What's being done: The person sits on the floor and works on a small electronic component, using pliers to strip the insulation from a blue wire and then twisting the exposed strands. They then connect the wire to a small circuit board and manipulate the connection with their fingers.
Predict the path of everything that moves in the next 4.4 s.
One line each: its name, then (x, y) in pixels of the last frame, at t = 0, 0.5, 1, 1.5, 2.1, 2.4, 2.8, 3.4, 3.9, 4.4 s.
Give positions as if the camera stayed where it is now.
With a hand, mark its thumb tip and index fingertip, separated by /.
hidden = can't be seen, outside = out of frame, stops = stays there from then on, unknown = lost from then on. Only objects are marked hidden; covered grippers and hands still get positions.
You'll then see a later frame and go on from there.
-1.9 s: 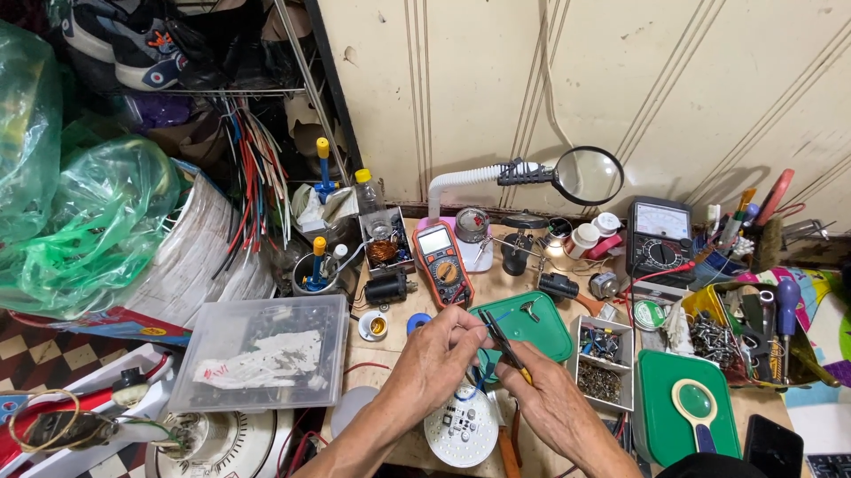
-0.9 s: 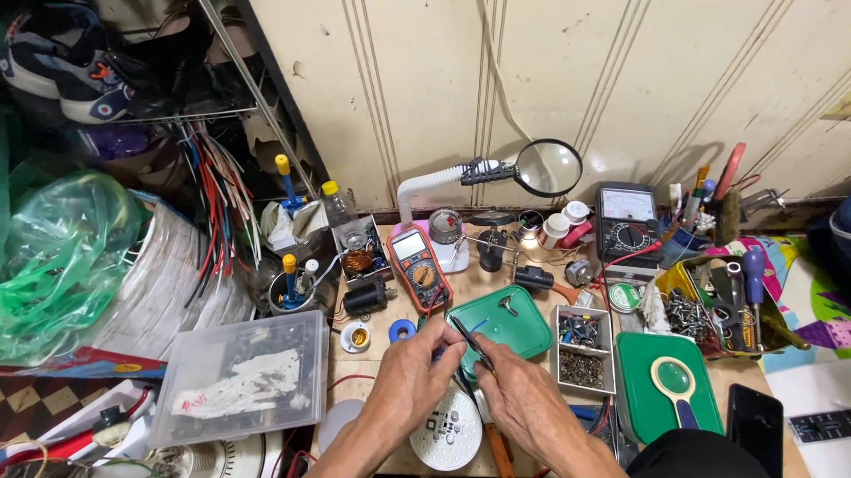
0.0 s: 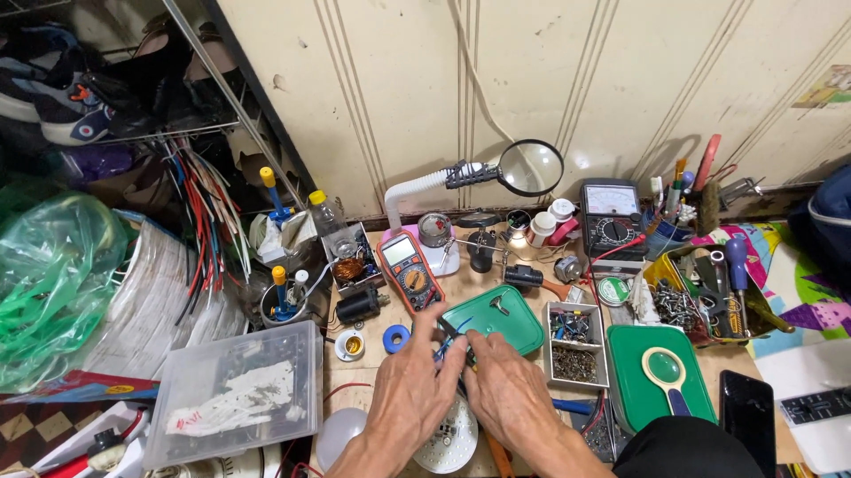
yellow-handled pliers: (464, 349) (466, 366) (497, 330) (520, 406) stops
long looped blue wire: (457, 328) (455, 326) (490, 309) (511, 324) stops
left hand: (460, 340)/(446, 307) (464, 342)/(462, 345) (483, 302)/(486, 299) (486, 323)/(490, 310) (523, 457)/(524, 450) (521, 460)/(522, 448) (515, 467)/(522, 455) (517, 463)/(511, 471) (515, 461)/(504, 467) (524, 467)/(512, 476)
right hand: (471, 368)/(469, 334) (465, 380)/(470, 357) (501, 348)/(502, 352) (510, 415)/(535, 401) (530, 439)/(520, 431) (530, 443)/(523, 433) (526, 446)/(521, 441) (521, 453)/(518, 458) (532, 438)/(515, 432) (520, 465)/(513, 461)

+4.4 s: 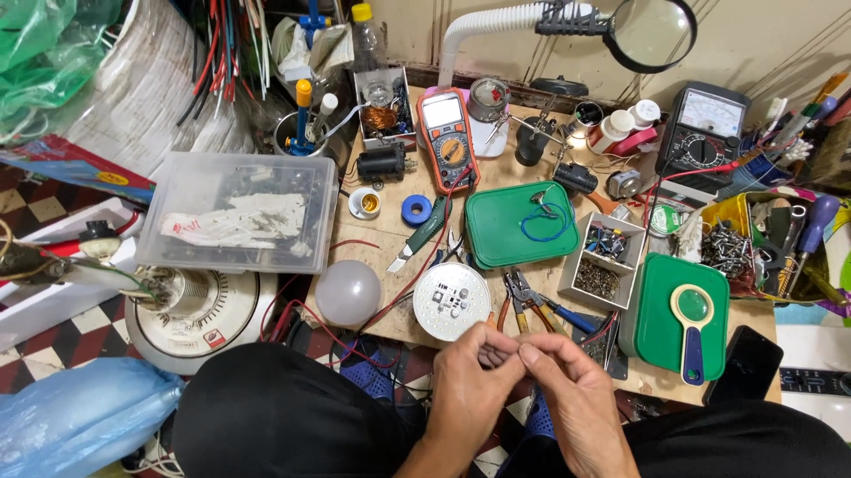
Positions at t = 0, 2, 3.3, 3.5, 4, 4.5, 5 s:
short blue wire piece: hidden hidden (810, 288) (720, 298) (573, 285) stops
small circuit board: (539, 198) (539, 198) (558, 237) (563, 247) (521, 284) (527, 286) (534, 288)
left hand: (531, 353)/(516, 358) (555, 402)/(536, 414) (546, 177)/(537, 176) (554, 231)/(552, 241) (513, 276)/(517, 263) (531, 301)/(524, 261) (530, 302)/(517, 246)
right hand: (526, 351)/(518, 346) (787, 301)/(766, 304) (808, 295)/(796, 297) (723, 316)/(721, 294) (580, 308)/(574, 288) (574, 294)/(564, 285) (579, 294)/(569, 288)

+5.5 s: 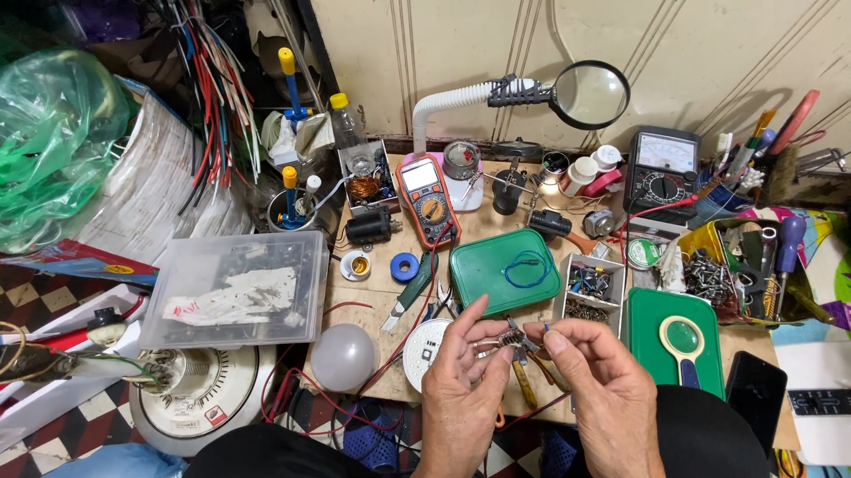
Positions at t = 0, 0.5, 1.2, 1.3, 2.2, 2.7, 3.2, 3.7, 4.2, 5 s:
short blue wire piece: (545, 327) (541, 328) (538, 332) (537, 332) (521, 336) (524, 335) (517, 337) (508, 342) stops
left hand: (508, 351)/(485, 298) (507, 356)/(489, 300) (520, 360)/(516, 326) (514, 358)/(521, 336) (476, 339)/(488, 336) (475, 339)/(485, 337) (475, 336)/(484, 337) (476, 339)/(483, 344) (476, 340)/(483, 342) (482, 344)/(484, 346)
right hand: (552, 340)/(546, 333) (546, 343)/(542, 334) (539, 349)/(544, 340) (539, 349)/(543, 340) (534, 353)/(528, 345) (538, 350)/(531, 354) (531, 353)/(521, 352) (518, 356)/(511, 364) stops

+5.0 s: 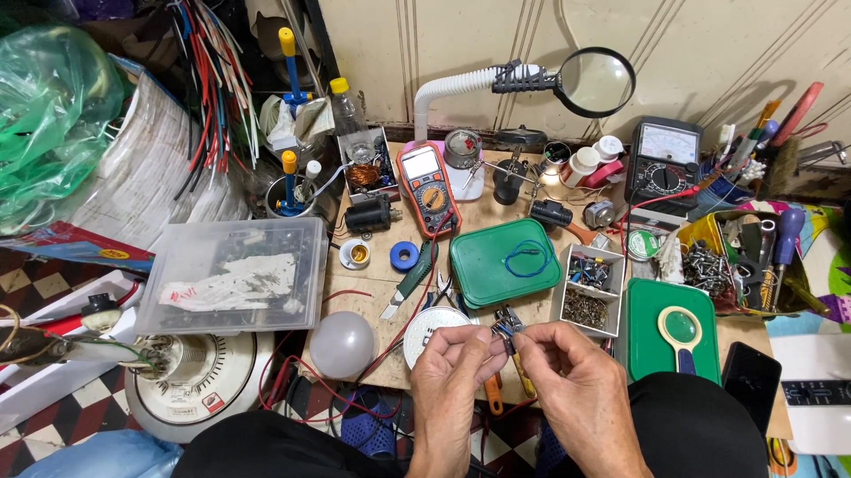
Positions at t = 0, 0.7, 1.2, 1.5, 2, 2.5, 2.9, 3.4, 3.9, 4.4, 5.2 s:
short blue wire piece: (508, 331) (510, 329) (509, 328) (511, 329) (515, 333) (531, 318) (525, 324) (538, 317) (521, 334) (519, 337) (524, 332)
small circuit board: (500, 329) (502, 327) (501, 328) (503, 329) (507, 331) (504, 335) (503, 337) (510, 346) (516, 343) (514, 348) (509, 342)
left hand: (483, 331)/(484, 334) (486, 334)/(489, 334) (490, 336)/(492, 333) (490, 337)/(492, 334) (500, 343)/(499, 337) (504, 353)/(495, 327) (501, 355)/(496, 321) (508, 360)/(500, 324) (504, 353)/(516, 336) (498, 349)/(508, 340) (505, 358)/(504, 333)
right hand: (522, 343)/(514, 351) (523, 343)/(520, 349) (523, 340)/(519, 350) (525, 340)/(522, 351) (526, 339)/(522, 348) (543, 326)/(531, 330) (539, 331)/(531, 335) (549, 331)/(545, 328) (532, 343)/(520, 334) (528, 343)/(522, 347) (534, 339)/(523, 348)

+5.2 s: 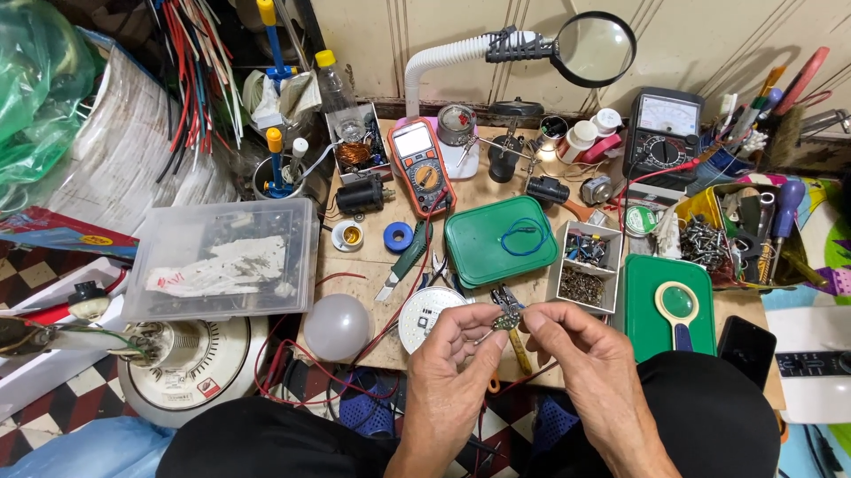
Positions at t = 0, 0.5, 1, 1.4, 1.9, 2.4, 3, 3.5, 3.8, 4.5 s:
short blue wire piece: (521, 309) (521, 309) (524, 309) (522, 308) (536, 314) (512, 323) stops
left hand: (502, 336)/(501, 311) (504, 336)/(495, 292) (497, 325)/(492, 303) (504, 326)/(502, 309) (492, 317)/(491, 298) (493, 317)/(490, 302) (490, 324)/(487, 306) (489, 323)/(491, 299) (492, 324)/(494, 299) (497, 334)/(498, 301)
right hand: (531, 316)/(520, 326) (527, 320)/(522, 323) (526, 318)/(525, 324) (526, 319)/(524, 322) (551, 329)/(545, 315) (522, 335)/(514, 328) (516, 329)/(503, 339) (511, 331)/(499, 347) (506, 329)/(488, 357) (510, 332)/(486, 364)

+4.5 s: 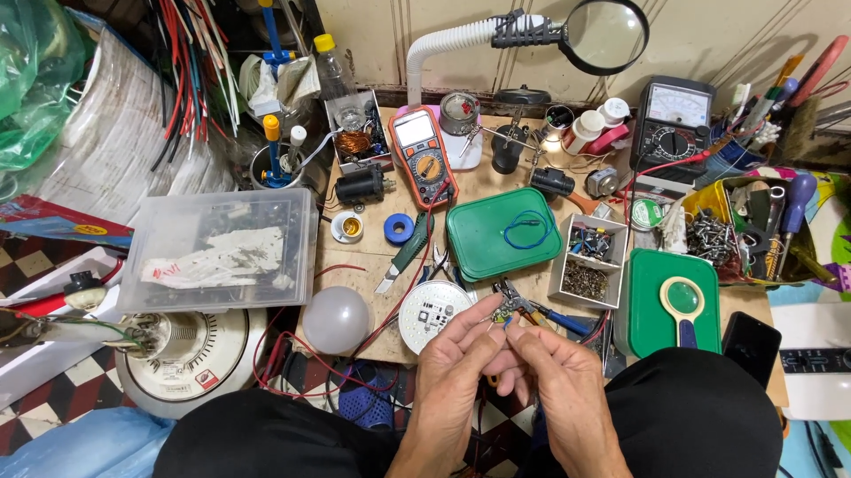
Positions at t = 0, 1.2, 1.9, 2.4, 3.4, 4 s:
left hand: (500, 331)/(500, 296) (515, 343)/(515, 309) (511, 339)/(509, 312) (509, 339)/(507, 313) (504, 338)/(501, 316) (500, 338)/(492, 317)
right hand: (513, 328)/(488, 361) (524, 324)/(517, 331) (526, 327)/(523, 324) (525, 328)/(522, 325) (515, 335)/(518, 328) (520, 334)/(513, 321)

